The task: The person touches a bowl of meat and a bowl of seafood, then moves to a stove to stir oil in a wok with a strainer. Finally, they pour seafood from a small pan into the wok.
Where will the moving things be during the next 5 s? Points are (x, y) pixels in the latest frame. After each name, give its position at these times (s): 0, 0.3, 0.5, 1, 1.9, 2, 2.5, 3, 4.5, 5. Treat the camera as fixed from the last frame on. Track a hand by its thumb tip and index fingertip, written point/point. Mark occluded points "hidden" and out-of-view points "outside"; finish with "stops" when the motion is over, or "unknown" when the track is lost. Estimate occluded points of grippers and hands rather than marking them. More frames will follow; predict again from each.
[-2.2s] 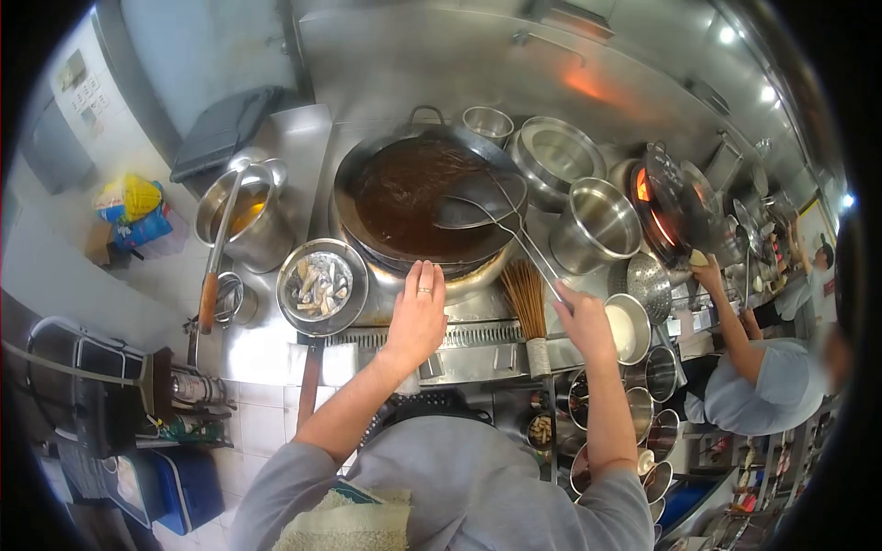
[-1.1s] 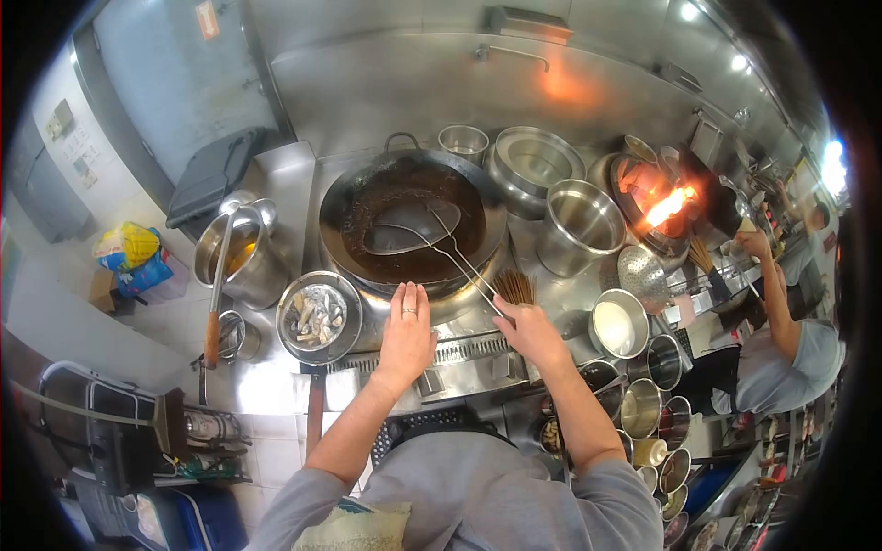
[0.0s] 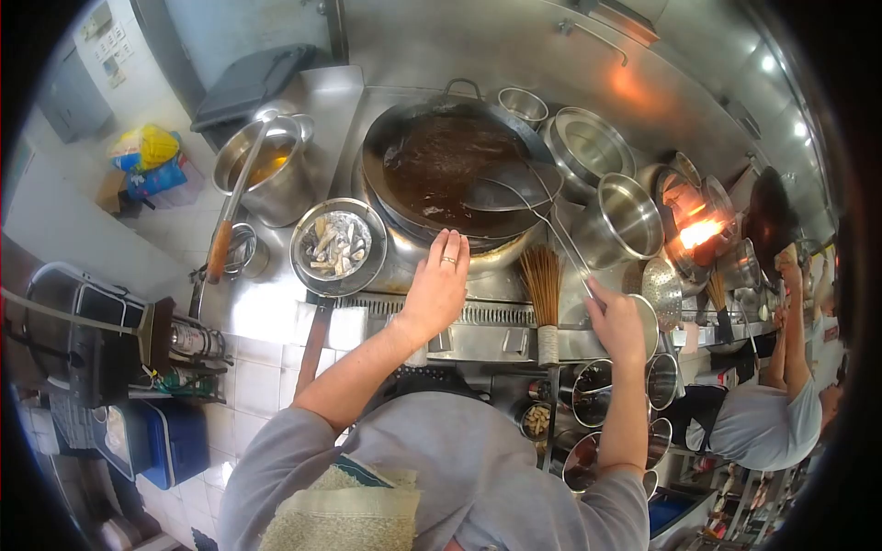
wire mesh skimmer: (514, 189) (494, 163) (480, 149) (465, 159) (513, 211) (515, 210) (498, 170) (464, 135) (518, 187) (493, 126)
right hand: (589, 301)/(592, 279) (553, 271)/(557, 252) (533, 253)/(538, 235) (526, 267)/(532, 247) (604, 329)/(607, 305) (603, 327)/(606, 303) (555, 278)/(560, 257) (517, 240)/(523, 221) (591, 309)/(592, 282) (563, 280)/(567, 254)

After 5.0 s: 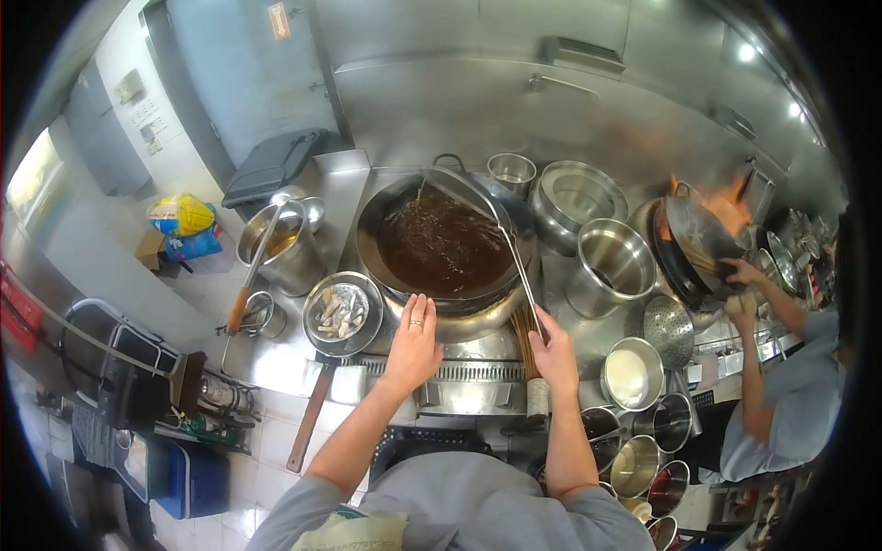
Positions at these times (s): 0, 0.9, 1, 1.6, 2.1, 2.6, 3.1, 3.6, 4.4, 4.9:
wire mesh skimmer: (466, 196) (616, 249) stops
metal tongs with black grips: (244, 321) (244, 321) (241, 325) (235, 324) (270, 372) (462, 384) (497, 398) (513, 371) (474, 240) (485, 233)
small metal plate of seafood: (339, 311) (339, 311) (339, 311) (339, 311) (339, 311) (339, 311) (343, 314) (321, 312) (451, 248) (476, 248)
left hand: (440, 347)/(427, 303) (242, 344)/(236, 348) (226, 337)/(220, 337) (218, 336)/(210, 333) (251, 405)/(259, 402) (435, 419)/(434, 410) (311, 326)/(315, 334) (290, 319)/(293, 323) (425, 233)/(426, 231) (455, 228)/(458, 224)
right hand: (531, 331)/(534, 306) (647, 355)/(630, 340) (661, 356)/(641, 341) (477, 386)/(472, 376) (389, 396)/(386, 388) (452, 396)/(446, 400) (477, 420)/(502, 395) (504, 404)/(518, 387) (490, 269)/(495, 250) (508, 259)/(510, 253)

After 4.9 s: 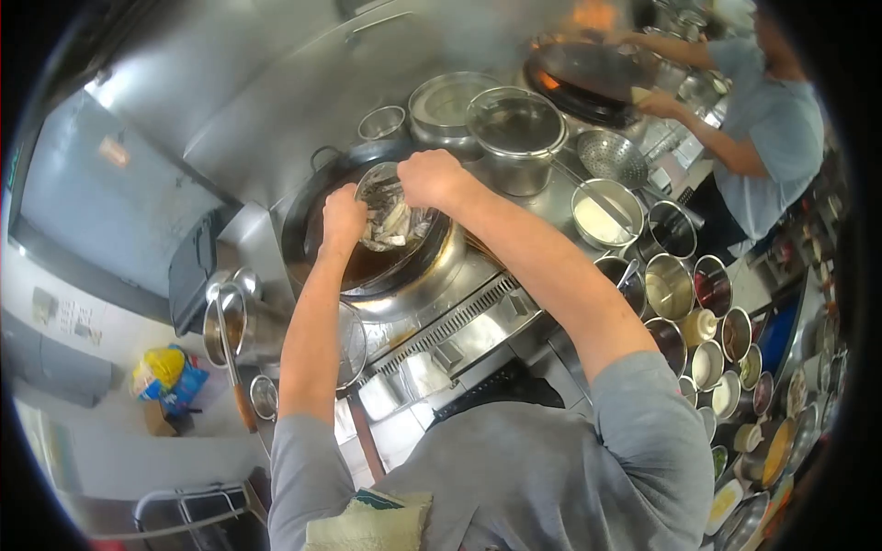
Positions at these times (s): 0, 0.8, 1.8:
metal tongs with black grips: (387, 189) (407, 210) (391, 207)
small metal plate of seafood: (390, 207) (372, 200) (358, 196)
left hand: (357, 202)/(358, 198) (345, 201)/(343, 197) (321, 204)/(324, 194)

